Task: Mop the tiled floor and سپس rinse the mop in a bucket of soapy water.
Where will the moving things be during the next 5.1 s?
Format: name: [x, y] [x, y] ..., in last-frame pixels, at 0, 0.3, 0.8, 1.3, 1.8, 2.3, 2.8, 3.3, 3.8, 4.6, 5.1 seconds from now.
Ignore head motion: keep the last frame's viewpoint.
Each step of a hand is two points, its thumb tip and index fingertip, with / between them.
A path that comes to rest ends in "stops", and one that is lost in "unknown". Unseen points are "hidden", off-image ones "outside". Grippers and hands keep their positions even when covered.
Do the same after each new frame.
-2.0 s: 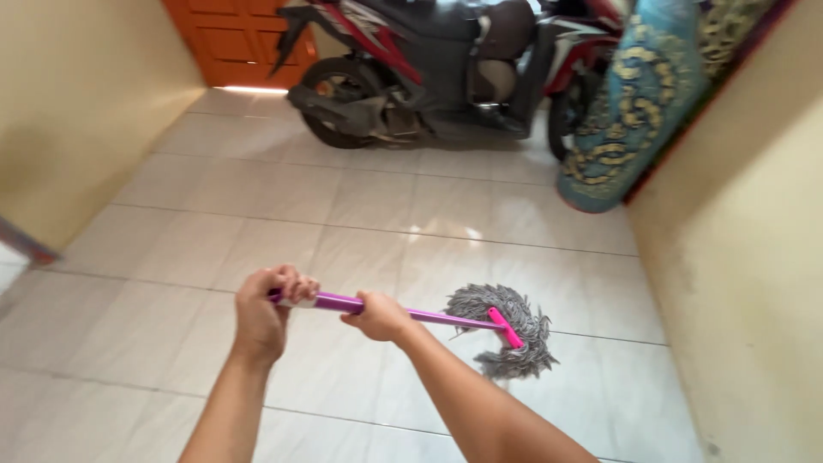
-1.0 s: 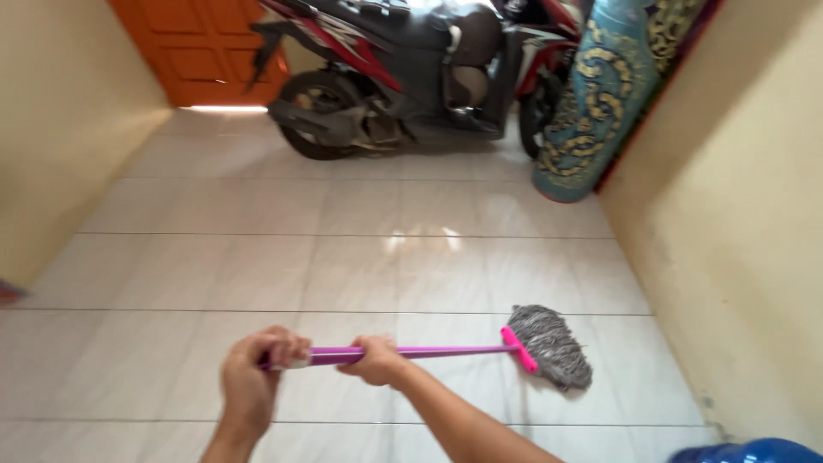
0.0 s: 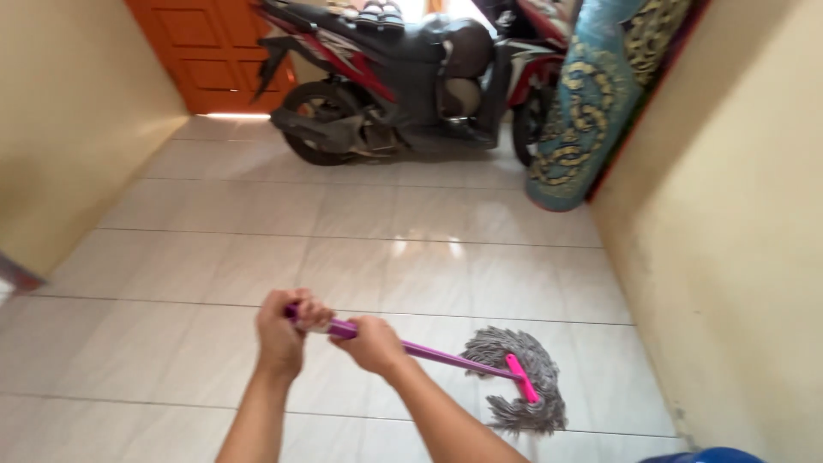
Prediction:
string mop with purple handle and pink head: [463, 363] [607, 374] [452, 418] outside outside outside outside outside outside outside outside
left hand: [293, 291]/[296, 315] [494, 333]/[496, 349] [268, 377]/[267, 407] outside outside outside outside unknown
right hand: [329, 339]/[343, 339] [496, 355]/[511, 360] [312, 423]/[331, 415] outside outside outside outside outside outside outside unknown

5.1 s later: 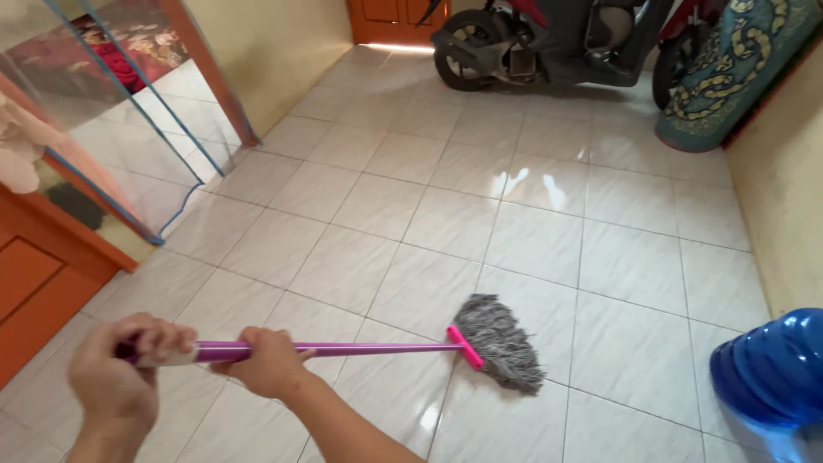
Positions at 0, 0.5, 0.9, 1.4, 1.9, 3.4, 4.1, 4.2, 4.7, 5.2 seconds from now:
string mop with purple handle and pink head: [386, 349] [460, 364] [689, 381] [539, 397] outside outside outside outside outside outside
left hand: [134, 319]/[146, 348] [252, 321]/[261, 344] [564, 326]/[569, 347] [369, 374]/[371, 399] outside outside outside outside outside/[717, 449] outside/[768, 453]
right hand: [211, 367]/[241, 363] [311, 362]/[331, 360] [564, 363]/[578, 362] [419, 391]/[430, 387] outside outside outside outside [615, 431]/[627, 426] unknown

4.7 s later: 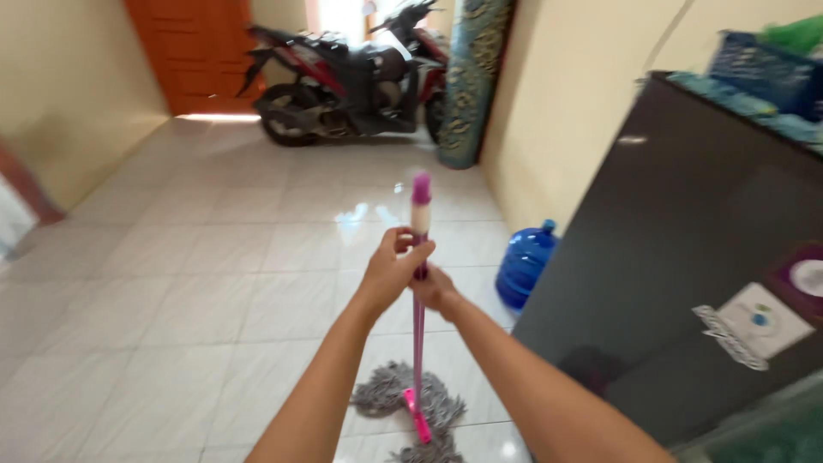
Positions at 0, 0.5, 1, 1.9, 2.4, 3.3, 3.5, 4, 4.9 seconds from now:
string mop with purple handle and pink head: [418, 347] [497, 243] [462, 272] outside hidden outside outside outside outside
left hand: [427, 245]/[415, 232] [486, 283]/[463, 256] [497, 228]/[486, 222] unknown
right hand: [402, 277]/[411, 277] [583, 5]/[591, 20] outside/[583, 13] outside unknown

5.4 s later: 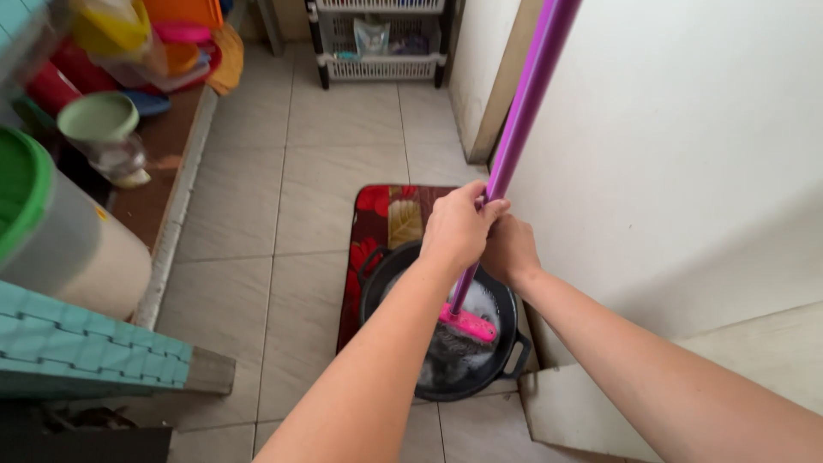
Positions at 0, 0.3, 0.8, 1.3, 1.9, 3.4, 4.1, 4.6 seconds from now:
string mop with purple handle and pink head: [468, 273] [461, 261] [468, 230] [481, 215] [491, 231] [523, 233] [508, 250] [523, 275]
left hand: [504, 202]/[492, 197] [492, 197]/[483, 193] [497, 176]/[487, 170] [562, 90]/[518, 84] [537, 202]/[536, 188] [582, 148]/[571, 144] [539, 229]/[527, 220] [576, 266]/[569, 257]
right hand: [473, 228]/[475, 230] [467, 229]/[469, 230] [462, 205]/[472, 200] [490, 143]/[498, 157] [511, 206]/[516, 188] [537, 183]/[546, 193] [503, 276]/[501, 273] [477, 267]/[489, 262]

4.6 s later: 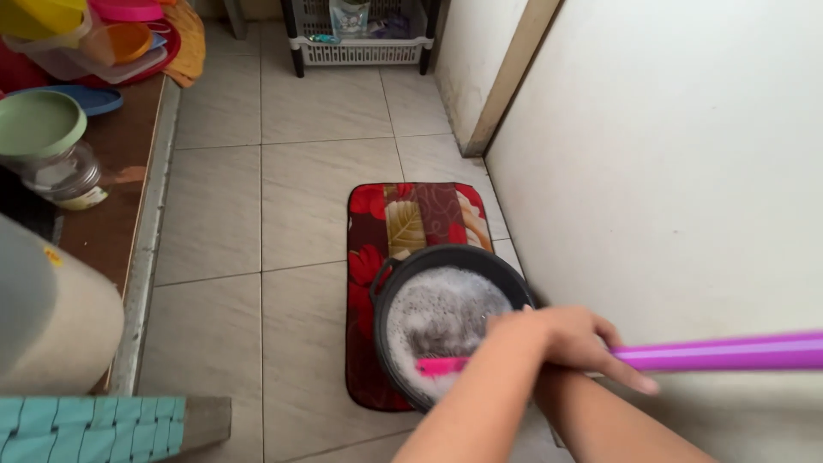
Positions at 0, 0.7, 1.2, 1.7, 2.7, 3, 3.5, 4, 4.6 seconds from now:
string mop with purple handle and pink head: [540, 360] [460, 351] [436, 330] [445, 321] [453, 352] [449, 336] [444, 346] [461, 364] [430, 394]
left hand: [642, 396]/[610, 357] [443, 316]/[438, 331] [408, 294]/[415, 307] [411, 293]/[425, 303] [440, 324]/[439, 331] [424, 299]/[395, 318] [423, 311]/[394, 325] [420, 284]/[441, 323] [396, 321]/[401, 353]
right hand: [474, 330]/[488, 323] [458, 364]/[468, 360] [431, 328]/[446, 357] [467, 263]/[472, 299] [425, 308]/[435, 309] [427, 286]/[448, 284] [432, 294]/[446, 296] [444, 304]/[450, 313] [419, 328]/[430, 339]

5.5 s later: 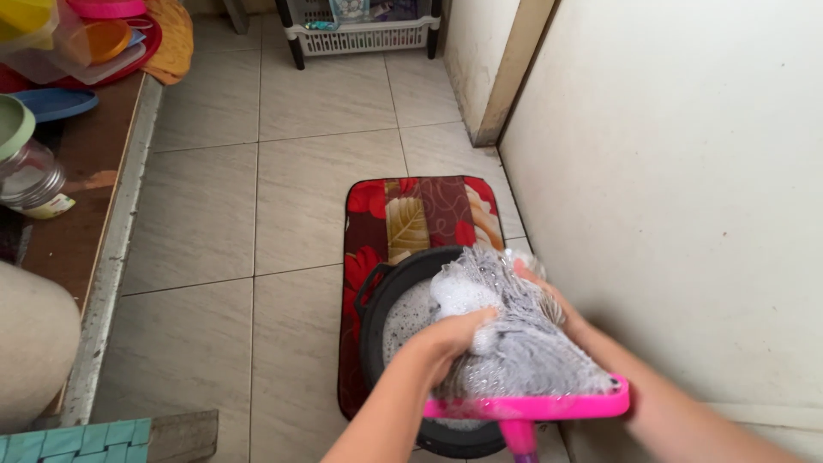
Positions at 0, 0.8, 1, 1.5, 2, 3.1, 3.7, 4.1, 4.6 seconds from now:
string mop with purple handle and pink head: [514, 392] [515, 382] [505, 390] [509, 412] [497, 391] [507, 393] [513, 382] [487, 369] [479, 366]
left hand: [497, 313]/[505, 336] [471, 324]/[464, 331] [476, 323]/[453, 344] [507, 314]/[473, 340] [476, 302]/[505, 333] [518, 321]/[512, 337] [508, 314]/[490, 344] [463, 300]/[512, 328] [447, 301]/[495, 302]
right hand: [491, 406]/[476, 401] [473, 266]/[494, 264] [474, 278]/[494, 280] [488, 276]/[506, 314] [570, 306]/[509, 311] [479, 270]/[478, 271] [469, 280]/[488, 275] [531, 239]/[492, 274] [578, 228]/[457, 215]

